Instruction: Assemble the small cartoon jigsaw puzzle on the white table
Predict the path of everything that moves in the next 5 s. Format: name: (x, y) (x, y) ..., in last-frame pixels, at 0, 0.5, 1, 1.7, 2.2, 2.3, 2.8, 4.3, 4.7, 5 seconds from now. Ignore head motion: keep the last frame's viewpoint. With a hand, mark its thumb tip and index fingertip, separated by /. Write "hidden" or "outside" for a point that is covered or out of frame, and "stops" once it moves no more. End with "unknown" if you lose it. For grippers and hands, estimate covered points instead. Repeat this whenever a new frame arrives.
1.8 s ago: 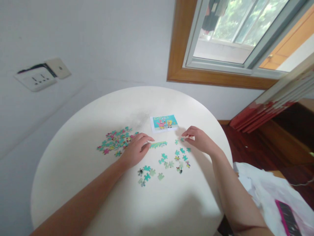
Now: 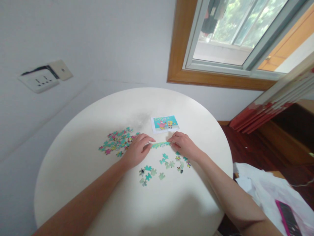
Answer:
teal puzzle piece: (183, 140) (183, 140) (183, 140) (182, 139) (174, 142) (174, 141) (174, 142) (171, 142) stops
right hand: (173, 145)/(168, 142) (173, 143)/(169, 142) (181, 135)/(177, 135) (187, 140)/(184, 140) (180, 142)/(175, 141) (180, 143)/(175, 140) (178, 143)/(176, 142) (175, 143)/(174, 142) (175, 143)/(174, 142) (177, 141)/(172, 142)

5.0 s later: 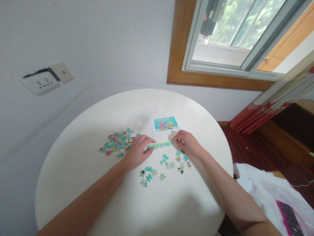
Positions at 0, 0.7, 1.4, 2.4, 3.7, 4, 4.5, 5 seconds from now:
teal puzzle piece: (162, 161) (162, 161) (162, 161) (162, 161) (166, 158) (177, 138) (175, 141) (174, 142)
right hand: (177, 142)/(172, 143) (186, 137)/(181, 138) (181, 143)/(175, 144) (192, 150)/(190, 149) (166, 161)/(164, 162) (179, 140)/(174, 138) (177, 139)/(175, 141) (176, 140)/(174, 141)

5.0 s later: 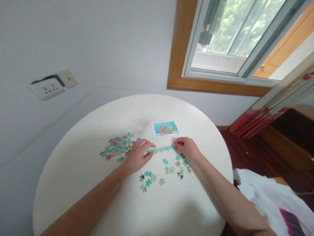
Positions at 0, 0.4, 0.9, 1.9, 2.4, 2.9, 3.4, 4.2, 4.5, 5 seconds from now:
right hand: (176, 144)/(174, 146) (180, 144)/(176, 145) (178, 148)/(174, 146) (177, 147)/(172, 145) (176, 147)/(171, 145) (179, 149)/(174, 147) (170, 164)/(165, 165) (156, 181)/(154, 175) (158, 180)/(155, 176) (187, 148)/(182, 147)

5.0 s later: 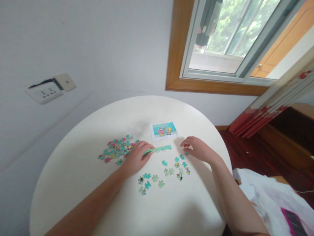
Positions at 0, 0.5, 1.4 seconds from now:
right hand: (186, 149)/(180, 148) (193, 152)/(186, 151) (189, 152)/(186, 151)

